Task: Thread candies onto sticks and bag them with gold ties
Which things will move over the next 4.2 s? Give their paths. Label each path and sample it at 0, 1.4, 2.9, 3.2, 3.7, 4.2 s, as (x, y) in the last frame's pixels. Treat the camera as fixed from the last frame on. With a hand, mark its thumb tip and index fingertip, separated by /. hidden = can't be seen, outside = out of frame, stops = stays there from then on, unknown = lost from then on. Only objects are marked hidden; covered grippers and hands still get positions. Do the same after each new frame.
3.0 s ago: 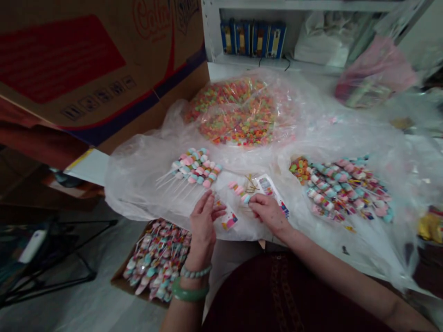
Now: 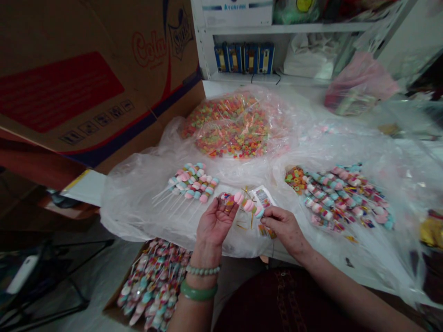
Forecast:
marshmallow candy skewer: (249, 206) (249, 218) (254, 210) (251, 213) (248, 214) (242, 210)
left hand: (217, 200)/(221, 196) (219, 202)/(223, 202) (228, 203)/(231, 203) (238, 202)/(240, 206) (241, 203)/(245, 208) (232, 196)/(237, 195)
right hand: (263, 220)/(265, 225) (269, 221)/(267, 226) (272, 218)/(268, 222) (269, 221)/(266, 227) (257, 226)/(259, 229) (256, 228)/(250, 223)

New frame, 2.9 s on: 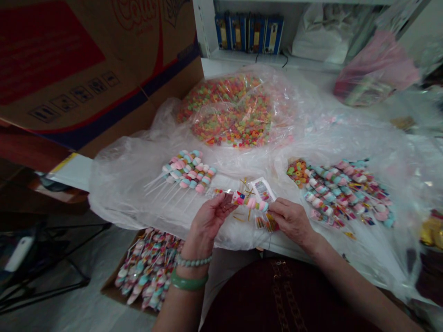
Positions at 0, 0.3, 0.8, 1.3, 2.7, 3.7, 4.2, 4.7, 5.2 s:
marshmallow candy skewer: (252, 203) (249, 206) (246, 206) (239, 203) (236, 204) (235, 207) (236, 204) (236, 204) (240, 202)
clear printed candy bag: (228, 196) (228, 197) (229, 193) (223, 187) (218, 190) (219, 193) (221, 192) (222, 193) (226, 193)
left hand: (225, 195)/(228, 194) (236, 194)/(238, 198) (239, 196)/(243, 200) (229, 188)/(234, 187) (223, 185)/(234, 192) (226, 188)/(238, 196) (233, 190)/(235, 190) (227, 188)/(228, 187) (234, 189)/(232, 188)
right hand: (271, 212)/(266, 216) (267, 215)/(264, 220) (254, 219)/(256, 223) (253, 221)/(248, 216) (249, 218)/(250, 224) (246, 220)/(246, 221) (247, 219)/(247, 220) (250, 215)/(248, 219) (254, 213)/(251, 218)

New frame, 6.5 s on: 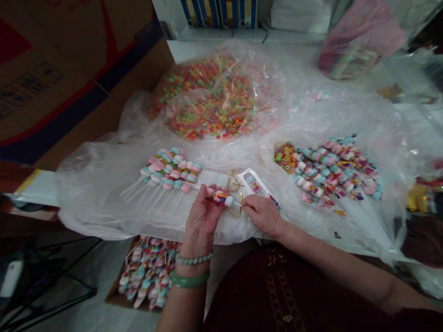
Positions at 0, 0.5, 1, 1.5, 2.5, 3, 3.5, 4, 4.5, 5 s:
marshmallow candy skewer: (222, 197) (220, 195) (221, 193) (222, 192) (208, 196) (200, 204) (206, 202) (202, 191) (205, 190) (214, 186)
clear printed candy bag: (212, 193) (214, 192) (216, 190) (219, 190) (208, 196) (200, 204) (206, 202) (202, 191) (205, 190) (214, 186)
gold twist tie: hidden hidden hidden hidden hidden hidden hidden hidden (231, 176) (228, 199)
left hand: (205, 186)/(213, 187) (211, 185)/(221, 185) (221, 186)/(228, 188) (229, 187)/(231, 188) (228, 195)/(234, 191) (220, 209)/(221, 209) (224, 211)/(228, 213) (208, 206)/(211, 210) (210, 204)/(212, 210) (221, 198)/(225, 204)
right hand: (245, 207)/(245, 213) (240, 205)/(239, 210) (238, 204)/(237, 208) (239, 205)/(236, 206) (230, 203)/(233, 207) (222, 224)/(216, 219) (229, 211)/(228, 212) (230, 178)/(227, 182) (234, 176)/(232, 179) (227, 195)/(228, 189)

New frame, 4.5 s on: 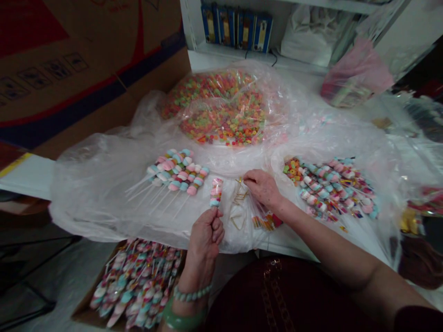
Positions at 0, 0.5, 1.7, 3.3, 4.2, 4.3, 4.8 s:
marshmallow candy skewer: (216, 194) (227, 191) (288, 203) (281, 255) (282, 218) (284, 221) hidden
clear printed candy bag: (216, 194) (227, 191) (288, 203) (281, 255) (282, 218) (284, 221) hidden
gold twist tie: (242, 183) (240, 205) hidden hidden hidden hidden hidden
left hand: (219, 209)/(221, 216) (234, 204)/(236, 210) (296, 217)/(283, 222) unknown
right hand: (245, 183)/(241, 186) (240, 201)/(240, 196) (283, 224)/(284, 219) (275, 239)/(274, 239) (285, 209)/(280, 218) (291, 218)/(286, 227) (373, 187)/(368, 182)

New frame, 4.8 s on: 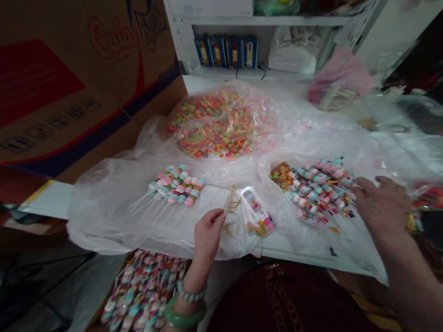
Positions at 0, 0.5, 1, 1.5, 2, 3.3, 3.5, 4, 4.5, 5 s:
clear printed candy bag: (255, 209) (258, 207) (261, 193) (186, 238) (150, 253) (206, 204) stops
marshmallow candy skewer: hidden hidden hidden hidden (152, 190) (222, 194) (225, 191) (225, 188) (218, 218) (219, 219)
pink marshmallow: hidden hidden hidden hidden hidden hidden hidden (199, 170) (201, 210) (202, 213)
left hand: (227, 214)/(228, 212) (242, 222)/(243, 223) (241, 222)/(242, 220) (188, 227)/(197, 226) (159, 245)/(159, 240) (197, 195)/(189, 188) (191, 172)/(190, 174) (199, 168)/(199, 167) (205, 203)/(208, 199) (205, 209)/(208, 205)
right hand: (359, 188)/(356, 183) (263, 208)/(263, 206) (267, 202)/(268, 200) (197, 228)/(200, 232) (153, 196)/(153, 198) (235, 213)/(237, 220) (236, 209)/(237, 216) (243, 204)/(241, 208) (241, 229)/(238, 235) (239, 230)/(240, 239)

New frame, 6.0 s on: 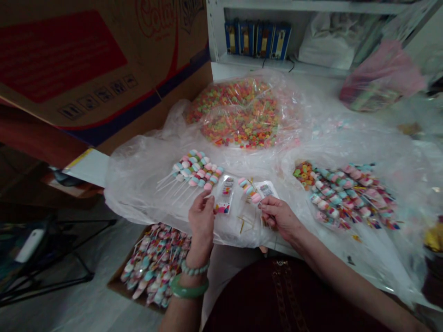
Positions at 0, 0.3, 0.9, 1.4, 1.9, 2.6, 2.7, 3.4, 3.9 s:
clear printed candy bag: (225, 196) (226, 200) (247, 203) (252, 203) (227, 198) (224, 197) (224, 197) (222, 196) (226, 200)
marshmallow candy skewer: (250, 190) (245, 194) (249, 187) (250, 186) (253, 192) (246, 199) (247, 199) (242, 205) (243, 208)
left hand: (216, 196)/(214, 191) (225, 198)/(221, 201) (253, 200)/(252, 199) (247, 194)/(247, 201) (219, 193)/(221, 193) (214, 191)/(215, 191) (214, 191)/(215, 192) (218, 187)/(219, 191) (227, 191)/(228, 196)
right hand: (259, 207)/(261, 210) (256, 211)/(259, 214) (256, 205)/(260, 211) (254, 206)/(258, 211) (270, 211)/(269, 217) (268, 216)/(263, 222) (268, 216)/(263, 222) (267, 219)/(264, 226) (259, 222)/(262, 224)

